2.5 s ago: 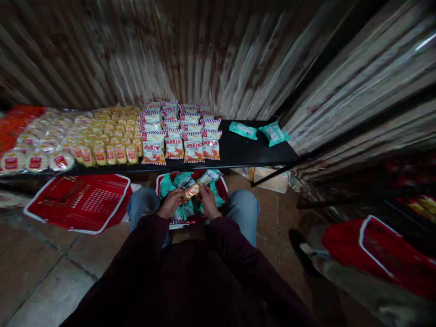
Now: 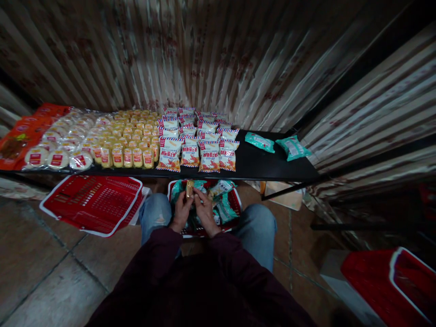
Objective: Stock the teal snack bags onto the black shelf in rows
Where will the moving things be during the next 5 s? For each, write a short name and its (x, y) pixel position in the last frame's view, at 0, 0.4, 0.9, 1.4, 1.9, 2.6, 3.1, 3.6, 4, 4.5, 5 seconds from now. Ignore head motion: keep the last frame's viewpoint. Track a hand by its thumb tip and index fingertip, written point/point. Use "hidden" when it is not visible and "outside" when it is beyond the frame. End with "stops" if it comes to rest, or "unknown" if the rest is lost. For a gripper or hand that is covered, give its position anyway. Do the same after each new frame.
small yellow wrapped cake: (189, 189) (188, 189) (182, 180) (160, 173) (145, 162) (147, 160) (148, 158) (148, 158) (149, 155) stops
left hand: (193, 196)/(191, 192) (186, 193)/(189, 193) (181, 189)/(184, 185) (165, 182)/(157, 174) (149, 169)/(141, 165) (152, 167)/(144, 164) (154, 166)/(145, 160) (154, 164)/(144, 159) (155, 164)/(143, 157) stops
right hand: (196, 195)/(192, 189) (195, 197)/(190, 192) (187, 190)/(185, 185) (163, 179)/(162, 175) (154, 173)/(151, 165) (146, 153)/(143, 145) (144, 149)/(145, 144) (145, 153)/(144, 146) (145, 154)/(144, 145) (145, 154)/(142, 146) (145, 152)/(146, 140)

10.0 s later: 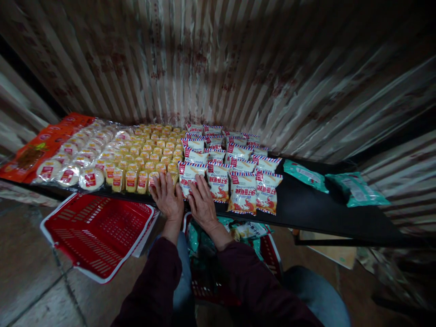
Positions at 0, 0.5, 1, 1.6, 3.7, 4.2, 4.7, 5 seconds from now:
left hand: (177, 184)/(168, 173) (176, 185)/(166, 173) (174, 188)/(165, 176) (191, 222)/(194, 208) (230, 255)/(229, 243) (230, 255)/(225, 240) (233, 260)/(227, 238) (232, 259)/(226, 237)
right hand: (191, 196)/(187, 182) (191, 196)/(188, 181) (193, 205)/(189, 190) (232, 252)/(232, 232) unknown

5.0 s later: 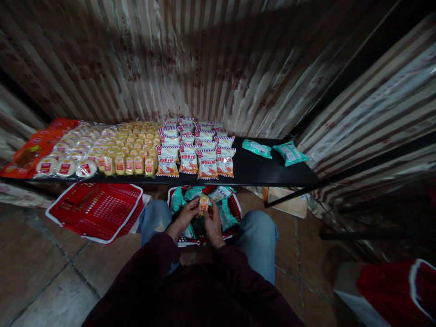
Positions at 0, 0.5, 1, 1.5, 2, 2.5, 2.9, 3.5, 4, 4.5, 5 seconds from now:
small yellow wrapped cake: (204, 204) (199, 200) (197, 200) (196, 200) (194, 194) (174, 185) (151, 176) (136, 167) (139, 164) stops
left hand: (202, 208)/(201, 198) (199, 204)/(197, 198) (199, 204)/(198, 199) (194, 201)/(195, 200) (196, 201)/(193, 193) (176, 192)/(172, 182) (154, 182)/(147, 175) (141, 170)/(131, 163) (142, 171)/(136, 163) stops
right hand: (205, 210)/(209, 199) (202, 207)/(203, 199) (201, 209)/(201, 199) (202, 208)/(199, 202) (197, 201)/(197, 194) (178, 191)/(177, 183) (157, 183)/(156, 174) (153, 183)/(146, 170) (153, 180)/(147, 169) stops

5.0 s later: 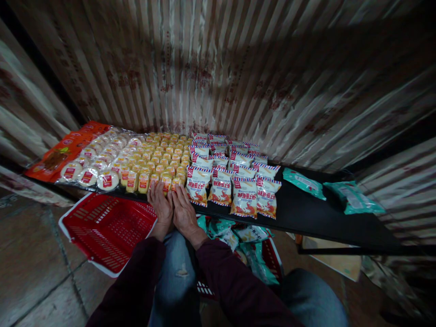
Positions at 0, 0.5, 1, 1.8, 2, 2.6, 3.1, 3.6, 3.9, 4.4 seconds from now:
left hand: (168, 191)/(163, 183) (168, 191)/(163, 183) (169, 193)/(165, 183) (170, 190)/(165, 182) (170, 189)/(165, 181) (170, 189)/(163, 179) (169, 194)/(163, 183) (201, 230)/(208, 219) (228, 267)/(234, 251) (227, 278)/(225, 279)
right hand: (175, 206)/(170, 191) (175, 204)/(171, 191) (175, 206)/(170, 192) (176, 205)/(172, 189) (177, 205)/(173, 188) (175, 205)/(172, 189) (176, 209)/(172, 194) (208, 246)/(203, 227) (240, 269)/(236, 249) (250, 274)/(248, 259)

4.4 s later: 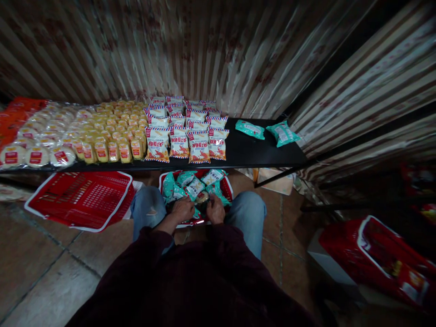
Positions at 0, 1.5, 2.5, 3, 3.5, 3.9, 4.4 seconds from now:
round white wrapped cake with red label: hidden hidden (203, 193) (204, 192) (197, 196) (191, 196) (194, 192)
left hand: (193, 208)/(193, 210) (180, 194)/(183, 189) (180, 190)/(180, 188) (187, 196)/(190, 191) (191, 195)/(190, 188) (184, 189)/(185, 192) (184, 190)/(184, 187)
right hand: (211, 202)/(210, 194) (205, 194)/(208, 187) (205, 196)/(205, 190) (212, 193)/(212, 189) (204, 191)/(202, 190) (197, 193)/(193, 192) (199, 193)/(196, 192)

